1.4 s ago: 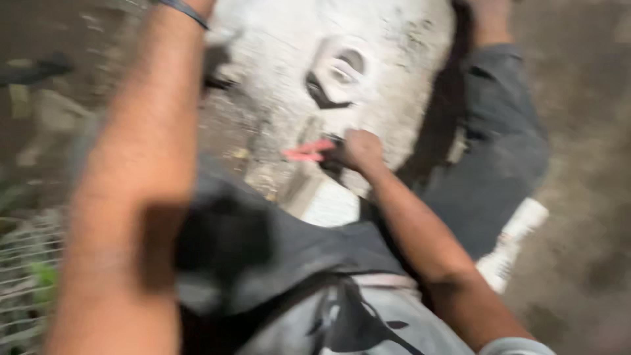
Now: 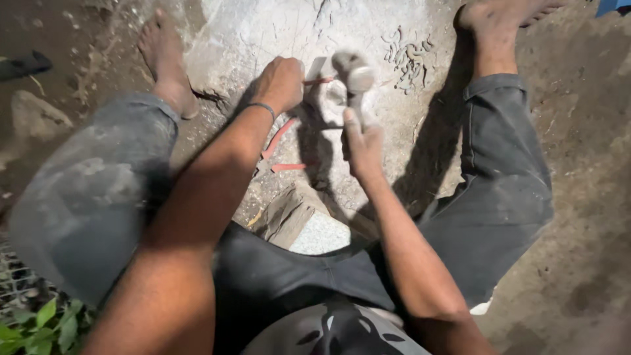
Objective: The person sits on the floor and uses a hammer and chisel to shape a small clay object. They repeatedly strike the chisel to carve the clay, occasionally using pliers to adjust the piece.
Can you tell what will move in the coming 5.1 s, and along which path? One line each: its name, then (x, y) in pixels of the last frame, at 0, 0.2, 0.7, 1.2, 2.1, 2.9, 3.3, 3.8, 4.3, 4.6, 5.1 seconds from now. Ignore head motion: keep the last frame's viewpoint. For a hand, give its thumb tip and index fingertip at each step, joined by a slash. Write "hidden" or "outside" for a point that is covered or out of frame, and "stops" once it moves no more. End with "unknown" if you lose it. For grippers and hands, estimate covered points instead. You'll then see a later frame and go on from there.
metal-handled hammer: (358, 97) (339, 115) (344, 104) (343, 105) (353, 100) (339, 111) (319, 162) stops
small copper-colored tube: (317, 82) (315, 88) (312, 85) (312, 85) (312, 86) (335, 96) (349, 102) (347, 109) (346, 116) (379, 118) (365, 108)
left hand: (294, 84)/(298, 82) (298, 84)/(301, 84) (299, 87)/(301, 84) (295, 89)/(298, 86) (300, 93)/(298, 92) (301, 98)/(297, 98) (328, 111)/(327, 104) (315, 70)/(308, 37) (305, 57)/(288, 44) (368, 124)/(372, 115) (351, 106)/(364, 87)
right hand: (349, 118)/(345, 137) (337, 127)/(340, 143) (343, 117)/(343, 136) (344, 120)/(340, 140) (347, 115)/(345, 144) (340, 122)/(343, 141) (359, 141)/(362, 137) (367, 105)/(371, 104) (347, 117)/(355, 116) (364, 125)/(378, 121) (375, 116)/(385, 114)

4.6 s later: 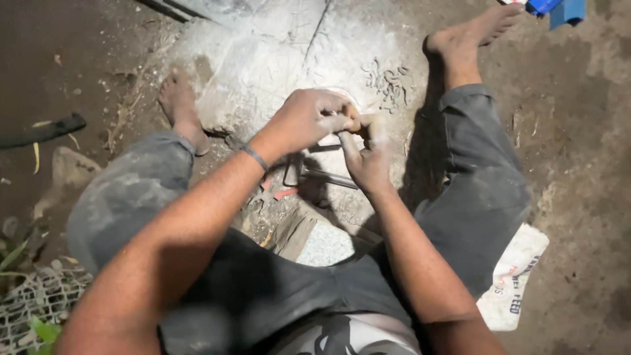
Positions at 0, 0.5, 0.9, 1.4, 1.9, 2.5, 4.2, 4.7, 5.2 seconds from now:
small copper-colored tube: (351, 114) (338, 109) (340, 121) (348, 107) (360, 126) (345, 138) (367, 230) stops
white printed feed sack: (513, 278) (513, 278) (513, 278) (513, 278) (513, 278) (513, 278) (513, 278) (497, 269) (532, 269)
left hand: (344, 122)/(347, 115) (330, 111)/(338, 94) (311, 80)/(299, 65) (345, 126)/(340, 115) (355, 129)/(364, 118) (328, 93)/(320, 76) (316, 97)/(321, 71) (294, 100)/(301, 76) (284, 79)/(285, 49)
right hand: (344, 126)/(354, 120) (350, 116)/(358, 113) (341, 134)/(346, 136) (347, 132)/(354, 130) (367, 131)/(373, 121) (348, 135)/(353, 137) (506, 167)/(503, 171) (467, 232)/(483, 240) (540, 238)/(571, 242)

